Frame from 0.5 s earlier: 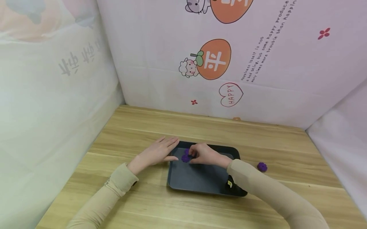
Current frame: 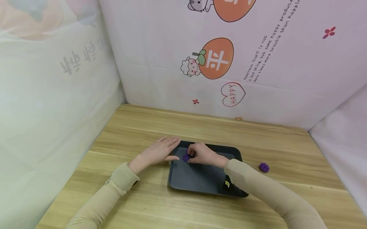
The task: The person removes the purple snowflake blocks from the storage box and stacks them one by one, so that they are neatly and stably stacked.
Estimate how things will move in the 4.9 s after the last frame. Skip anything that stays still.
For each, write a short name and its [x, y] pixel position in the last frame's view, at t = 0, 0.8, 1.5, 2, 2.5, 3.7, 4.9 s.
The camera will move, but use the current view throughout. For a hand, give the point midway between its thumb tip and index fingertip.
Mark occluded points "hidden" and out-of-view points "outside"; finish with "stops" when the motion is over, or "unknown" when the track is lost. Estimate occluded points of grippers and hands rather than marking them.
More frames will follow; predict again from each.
purple snowflake block: [186, 158] [186, 159] [187, 160] [189, 161] [201, 157] [234, 155] [265, 162]
right hand: [191, 158] [191, 160] [192, 161] [195, 161] [205, 159] [240, 157] [269, 165]

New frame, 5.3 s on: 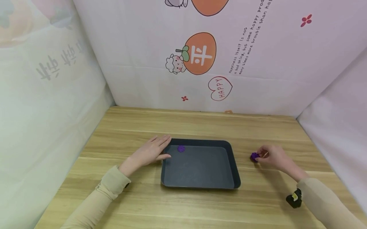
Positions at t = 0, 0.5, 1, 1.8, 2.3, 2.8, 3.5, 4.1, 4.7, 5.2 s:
right hand: [260, 158] [260, 159] [261, 159] [254, 149] [241, 146] [227, 147] [207, 148] [194, 151] [188, 151] [186, 151]

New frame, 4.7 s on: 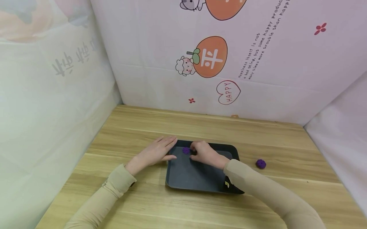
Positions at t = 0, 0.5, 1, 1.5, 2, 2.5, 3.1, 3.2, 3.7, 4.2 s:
purple snowflake block: [186, 150] [186, 150] [186, 152] [186, 153] [185, 153] [188, 155] [202, 154] [205, 154] [221, 152] [236, 151]
right hand: [194, 154] [192, 153] [191, 154] [191, 155] [190, 155] [194, 155] [209, 155] [211, 154] [227, 154] [243, 153]

